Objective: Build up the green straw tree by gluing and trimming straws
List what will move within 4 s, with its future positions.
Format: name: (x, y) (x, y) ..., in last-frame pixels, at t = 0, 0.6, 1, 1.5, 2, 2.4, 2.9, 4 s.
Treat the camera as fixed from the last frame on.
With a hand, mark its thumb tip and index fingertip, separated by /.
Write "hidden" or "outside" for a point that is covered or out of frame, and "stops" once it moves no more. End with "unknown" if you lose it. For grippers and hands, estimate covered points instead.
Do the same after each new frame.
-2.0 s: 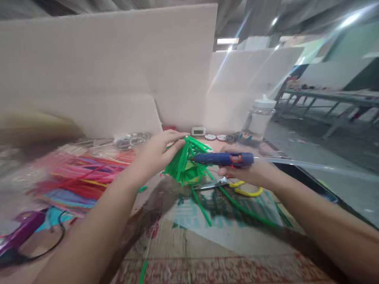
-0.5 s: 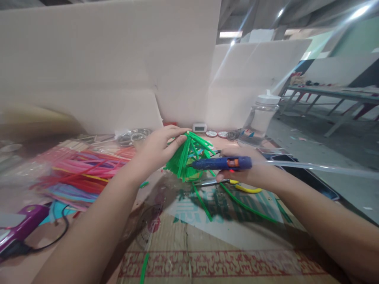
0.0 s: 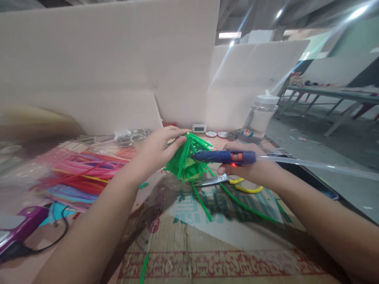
left hand: (187, 138)/(194, 132) (187, 138)/(193, 133) (188, 147)/(192, 132) (184, 155)/(194, 134) stops
right hand: (213, 169)/(229, 166) (214, 173)/(222, 167) (212, 173)/(221, 166) (212, 172)/(213, 164) (212, 174)/(215, 165) (213, 171)/(223, 167) stops

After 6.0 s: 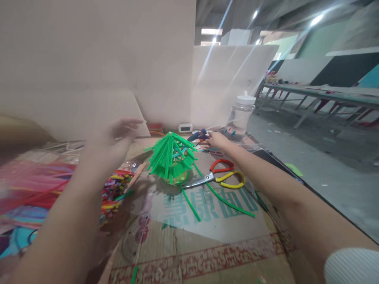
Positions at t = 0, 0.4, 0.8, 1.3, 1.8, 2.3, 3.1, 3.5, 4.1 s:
green straw tree: (172, 158) (172, 158) (172, 158) (173, 159) (173, 161) (173, 162) (173, 165) (173, 165) (177, 164)
short green straw: (191, 205) (191, 205) (180, 200) (188, 175) (178, 168) (179, 167) (178, 168) (178, 168) hidden
right hand: (203, 141)/(204, 138) (195, 187)/(202, 188) (193, 202)/(193, 204) (183, 171)/(186, 175) (177, 171)/(178, 178) (178, 171)/(180, 177) (176, 175)/(182, 179) (177, 174)/(183, 176) (185, 146)/(179, 132)

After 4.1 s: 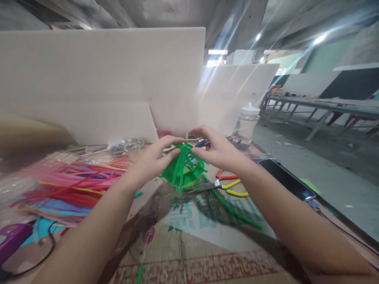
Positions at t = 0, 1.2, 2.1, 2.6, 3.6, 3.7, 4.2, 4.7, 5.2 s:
green straw tree: (185, 166) (183, 164) (189, 162) stops
left hand: (182, 150)/(188, 141) (180, 163)/(175, 142) (188, 174)/(187, 142) (189, 176)/(189, 144) (182, 168)/(175, 177) (182, 168)/(175, 177) (180, 168)/(174, 177) stops
right hand: (193, 150)/(188, 137) (193, 142)/(189, 134) (199, 140)/(195, 133) (196, 149)/(187, 142) (197, 144)/(191, 138) (197, 144)/(191, 138) (198, 145)/(190, 138) (196, 145)/(188, 139) (194, 144)/(188, 140)

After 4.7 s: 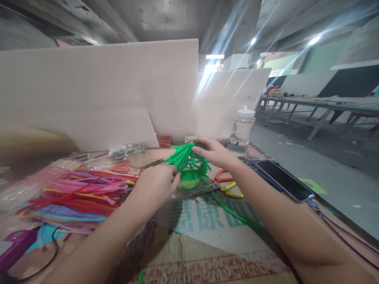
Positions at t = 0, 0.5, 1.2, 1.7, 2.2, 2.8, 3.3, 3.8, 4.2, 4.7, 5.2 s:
left hand: (177, 173)/(173, 180) (176, 172)/(172, 182) (176, 173)/(171, 181) (180, 165)/(171, 173) (185, 162)/(188, 158) (170, 153)/(169, 158) (172, 138)/(173, 138) (184, 152)/(186, 144) (183, 155)/(184, 148) stops
right hand: (192, 149)/(185, 143) (191, 148)/(185, 144) (190, 148)/(183, 144) (193, 145)/(183, 141) (181, 159)/(180, 135) (198, 140)/(194, 135) (209, 132)/(209, 140) (194, 150)/(191, 143) (191, 156)/(186, 149) stops

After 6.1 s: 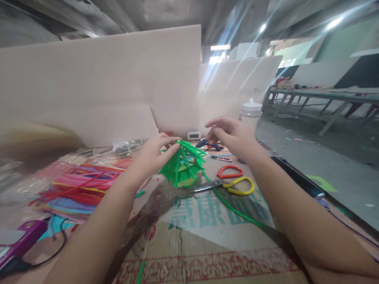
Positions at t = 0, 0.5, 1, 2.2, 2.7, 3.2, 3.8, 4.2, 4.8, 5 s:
small metal snips: (219, 158) (219, 158) (219, 158) (220, 133) (199, 170) (194, 171) (192, 172) (194, 165) (196, 169) (195, 171)
left hand: (180, 145)/(182, 141) (180, 144)/(179, 143) (180, 144)/(178, 142) (181, 145)/(185, 141) (179, 143)/(181, 139) (182, 157)/(179, 135) (179, 174)/(180, 136) stops
right hand: (211, 131)/(203, 129) (210, 131)/(210, 134) (220, 145)/(222, 149) (220, 137)/(214, 129) (189, 172)/(195, 179) (182, 179)/(187, 182) (180, 178)/(186, 183) (187, 169)/(190, 172) (185, 174)/(187, 180) (185, 176)/(188, 182)

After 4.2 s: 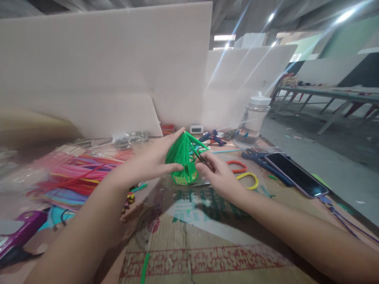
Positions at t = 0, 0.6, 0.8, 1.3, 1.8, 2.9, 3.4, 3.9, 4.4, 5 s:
green straw tree: (185, 158) (187, 158) (188, 159) (187, 158) (188, 161) (194, 163) (196, 166) (187, 156) stops
small metal snips: (203, 159) (203, 163) (203, 166) (212, 160) (212, 162) (227, 150) (229, 150) (246, 129) (223, 150) (213, 157)
left hand: (183, 166)/(185, 130) (185, 166)/(187, 130) (186, 166)/(189, 131) (186, 164)/(189, 134) (188, 161)/(194, 138) (192, 166)/(204, 142) (194, 168)/(207, 144) (185, 151)/(185, 130) stops
right hand: (194, 163)/(197, 167) (191, 168)/(193, 174) (190, 170)/(194, 176) (194, 165)/(208, 174) (198, 162)/(192, 165) (203, 153)/(202, 147) (203, 149)/(204, 147) (225, 131)/(230, 140) (217, 157)/(221, 155) (228, 142)/(226, 140)

